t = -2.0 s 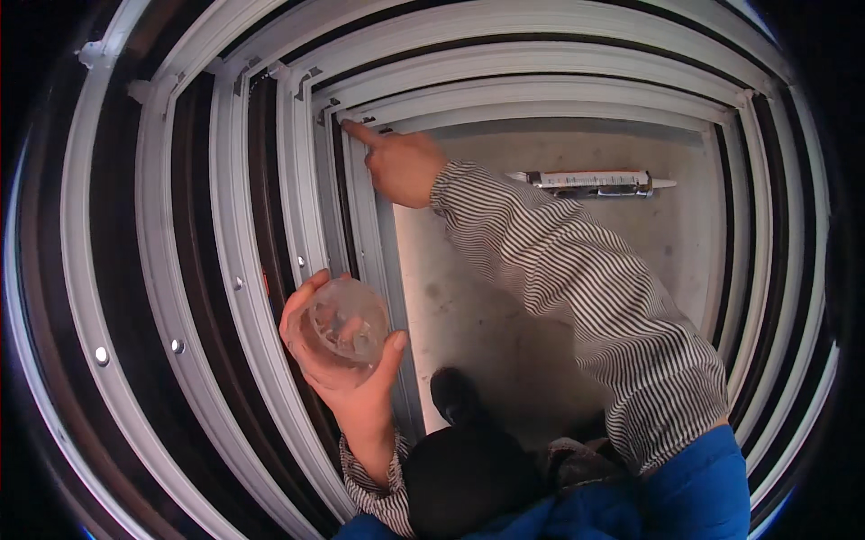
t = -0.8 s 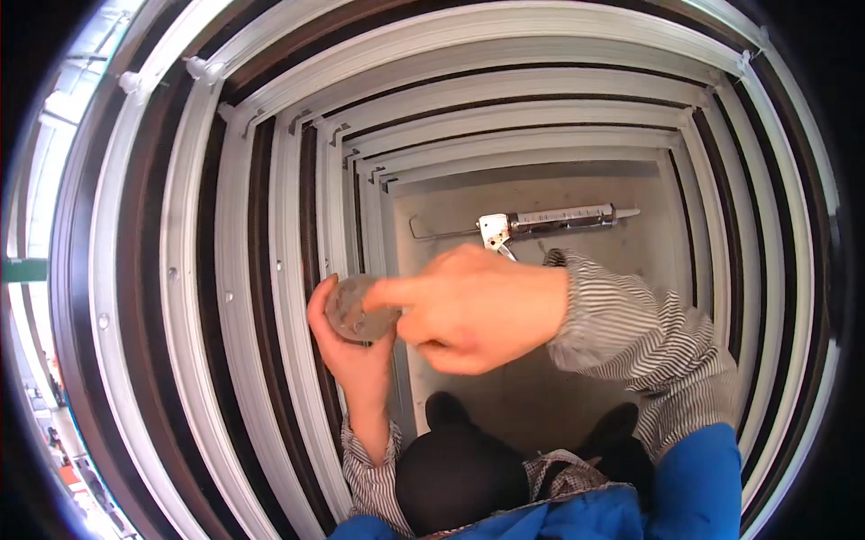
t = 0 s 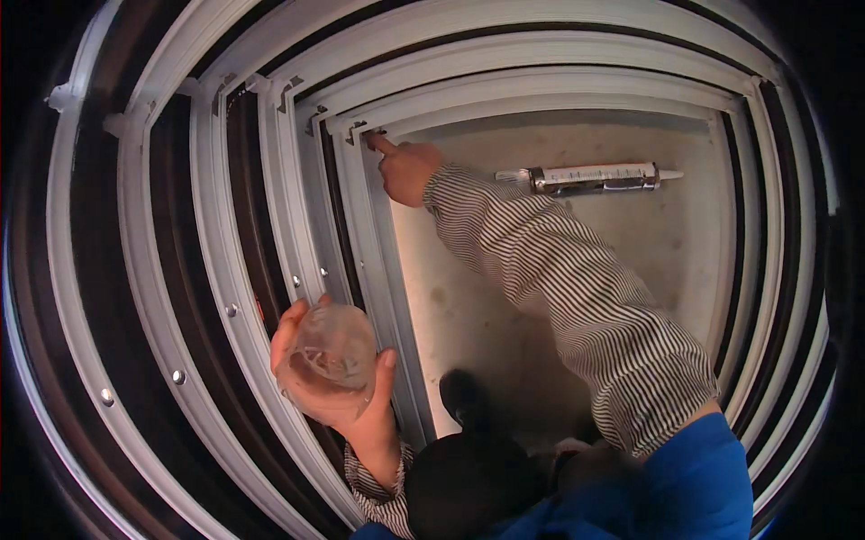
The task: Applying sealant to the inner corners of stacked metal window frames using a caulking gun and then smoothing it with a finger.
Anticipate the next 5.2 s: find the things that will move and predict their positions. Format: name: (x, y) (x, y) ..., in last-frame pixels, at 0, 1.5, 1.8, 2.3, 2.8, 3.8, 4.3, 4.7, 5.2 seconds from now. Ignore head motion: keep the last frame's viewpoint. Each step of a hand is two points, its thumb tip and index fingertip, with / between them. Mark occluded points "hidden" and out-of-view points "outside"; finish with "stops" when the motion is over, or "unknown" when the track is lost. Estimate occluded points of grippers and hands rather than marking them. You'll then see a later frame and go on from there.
clear plastic cup: (328, 362) (318, 363) (327, 354) (378, 299) (761, 120) (758, 239) (774, 273) (772, 279) (771, 290)
left hand: (394, 343)/(287, 324) (385, 342)/(271, 323) (390, 341)/(288, 319) (483, 344)/(298, 209) (754, 208)/(758, 48) (739, 275)/(773, 203) (749, 307)/(789, 236) (745, 311)/(784, 241) (744, 324)/(787, 254)
right hand: (391, 178)/(389, 171) (384, 182)/(379, 171) (412, 189)/(385, 153) (585, 138)/(583, 142) unknown

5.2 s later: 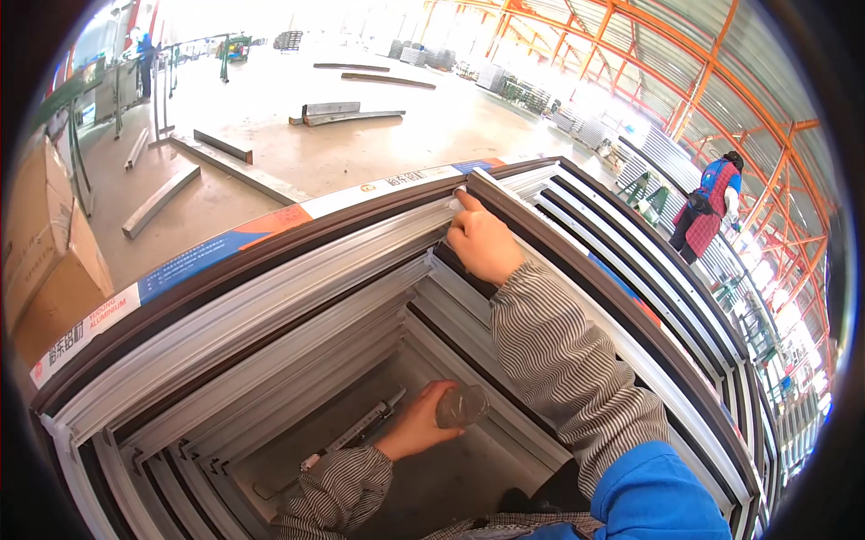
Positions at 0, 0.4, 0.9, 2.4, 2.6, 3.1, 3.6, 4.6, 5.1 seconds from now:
clear plastic cup: (461, 406) (442, 384) (422, 367) (426, 373) (427, 375) (433, 377) (423, 370) (405, 366) (409, 367)
left hand: (463, 432)/(456, 385) (451, 408)/(433, 361) (431, 391)/(412, 347) (434, 399)/(414, 354) (434, 402)/(414, 356) (439, 404)/(421, 359) (432, 396)/(410, 353) (413, 388)/(392, 347) (418, 389)/(396, 348)
right hand: (452, 229)/(457, 233) (469, 351)/(486, 355) (448, 409)/(463, 403) (432, 266)/(433, 263) (431, 268)/(431, 265) (436, 257)/(439, 256) (452, 327)/(464, 332) (428, 311)/(432, 311) (424, 299)/(427, 297)

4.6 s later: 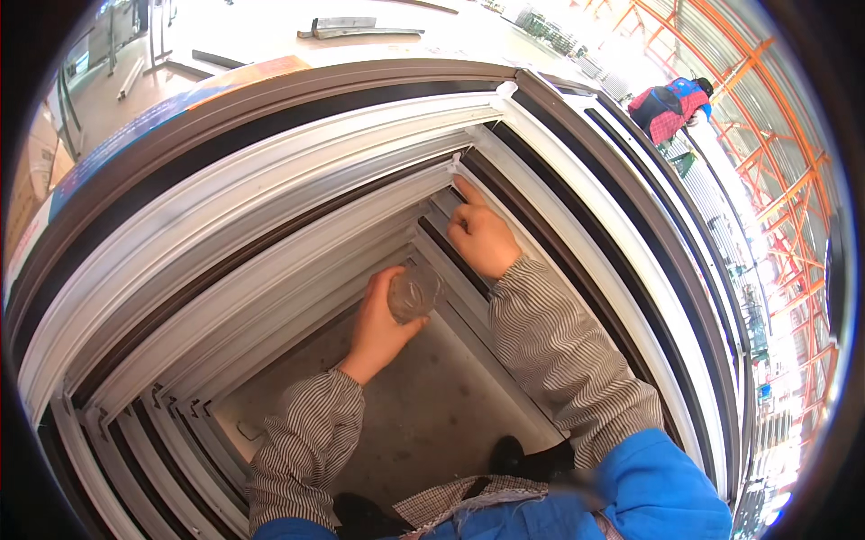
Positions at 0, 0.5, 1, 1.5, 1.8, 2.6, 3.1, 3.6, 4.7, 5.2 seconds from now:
clear plastic cup: (414, 293) (419, 294) (421, 296) (421, 297) (418, 297) (402, 293) (395, 291) (396, 295) stops
left hand: (422, 320)/(401, 269) (427, 321)/(406, 270) (429, 324)/(408, 272) (429, 325)/(407, 273) (428, 325)/(405, 276) (405, 318)/(387, 274) (402, 317)/(378, 274) (402, 320)/(379, 276) (403, 325)/(381, 281) (401, 326)/(379, 285)
right hand: (448, 230)/(451, 230) (443, 214)/(445, 213) (441, 212)/(443, 212) (444, 212)/(446, 211) (440, 224)/(448, 221) (437, 314)/(448, 315) (431, 232)/(430, 231) (422, 233)/(424, 234) (414, 227)/(419, 221) (414, 227)/(419, 223)

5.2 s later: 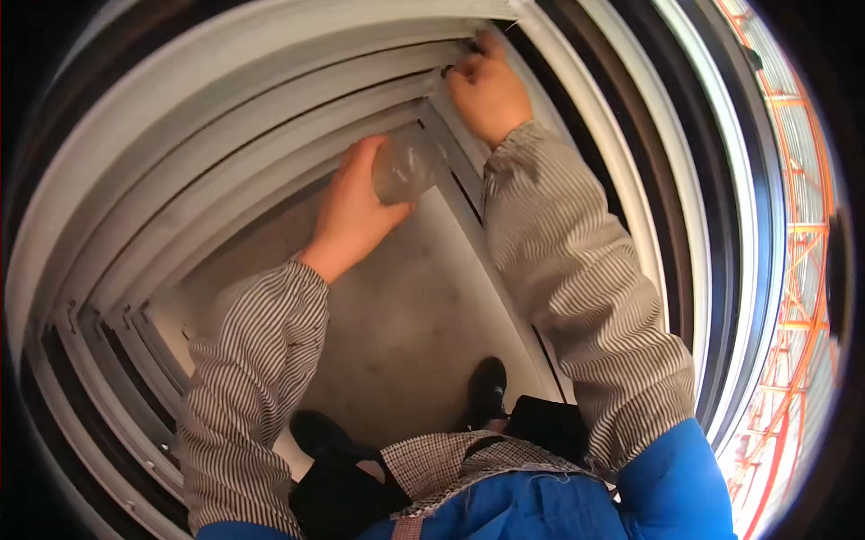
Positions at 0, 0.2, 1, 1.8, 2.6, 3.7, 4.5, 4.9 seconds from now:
clear plastic cup: (408, 166) (409, 167) (402, 162) (378, 175) (374, 177) (387, 164) (383, 163) (387, 184)
left hand: (405, 204)/(383, 142) (406, 204)/(387, 142) (398, 201)/(378, 142) (378, 205)/(360, 151) (375, 208)/(352, 155) (384, 201)/(362, 146) (380, 201)/(360, 148) (380, 215)/(370, 158)
right hand: (448, 74)/(453, 74) (442, 65)/(446, 60) (446, 103)/(445, 95) (430, 157)/(434, 159) (435, 101)/(435, 99) (438, 82)/(438, 77) (433, 138)/(432, 138) (406, 245)/(415, 239)

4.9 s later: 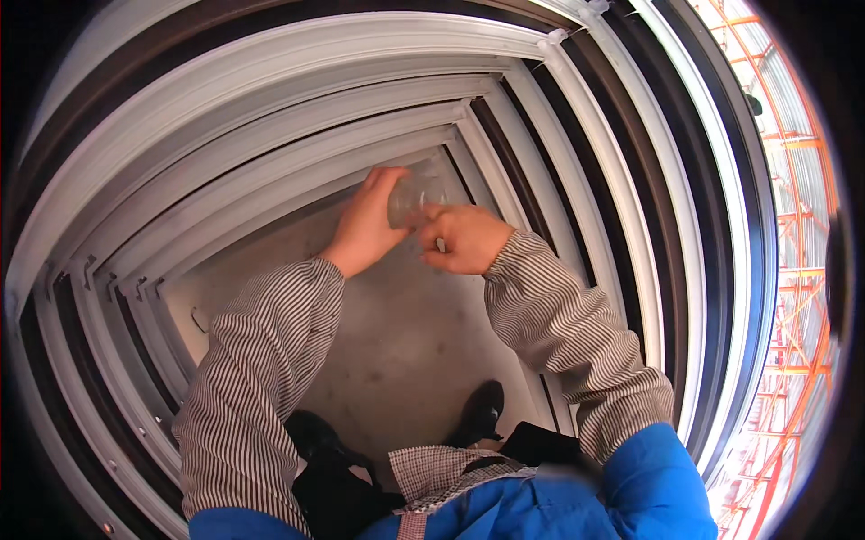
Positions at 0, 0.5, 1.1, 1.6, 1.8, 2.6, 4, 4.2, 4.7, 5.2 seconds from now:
clear plastic cup: (418, 200) (394, 197) (394, 198) (396, 200) (398, 198) (402, 216) (389, 213) (392, 213) (390, 209) (388, 224)
left hand: (408, 228)/(405, 173) (394, 227)/(376, 176) (395, 227)/(377, 175) (398, 229)/(379, 178) (397, 228)/(382, 176) (395, 241)/(389, 190) (388, 244)/(370, 193) (390, 242)/(374, 194) (386, 241)/(371, 194) (382, 249)/(375, 200)
right hand: (431, 258)/(440, 254) (441, 164)/(440, 165) (434, 150)/(436, 147) (437, 150)/(438, 147) (444, 139)/(444, 137) (422, 269)/(425, 265) (428, 167)/(433, 167) (433, 158)/(435, 156) (425, 196)/(424, 194) (410, 266)/(422, 263)

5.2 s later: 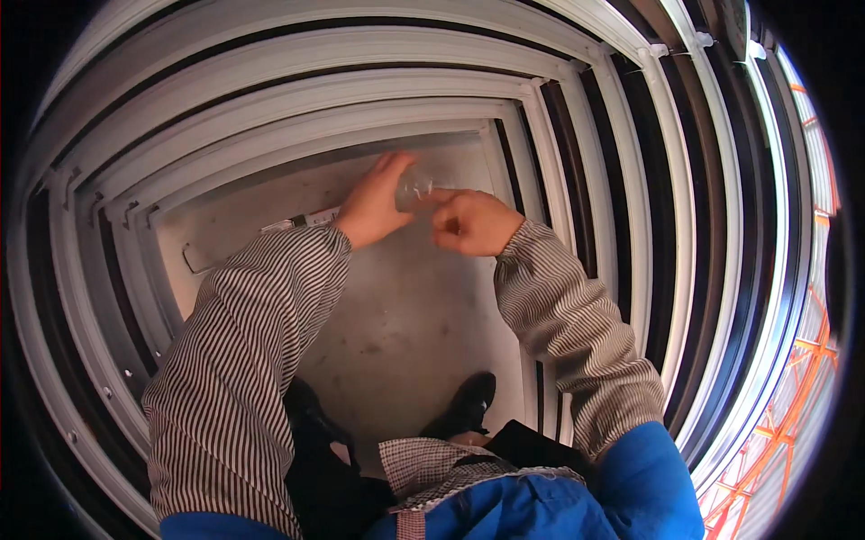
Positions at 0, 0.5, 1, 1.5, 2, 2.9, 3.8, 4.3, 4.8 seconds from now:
clear plastic cup: (422, 188) (398, 178) (404, 180) (406, 181) (409, 180) (395, 190) (415, 220) (749, 432) hidden
left hand: (409, 213)/(414, 159) (392, 208)/(381, 154) (394, 211)/(385, 158) (396, 213)/(389, 160) (397, 213)/(388, 160) (401, 218)/(389, 162) (427, 247)/(399, 189) (716, 459)/(784, 351) unknown
right hand: (439, 238)/(453, 238) (455, 161)/(462, 166) (459, 157)/(459, 159) (451, 156)/(453, 149) (459, 152)/(460, 155) (449, 197)/(454, 171) (557, 247)/(581, 176) unknown

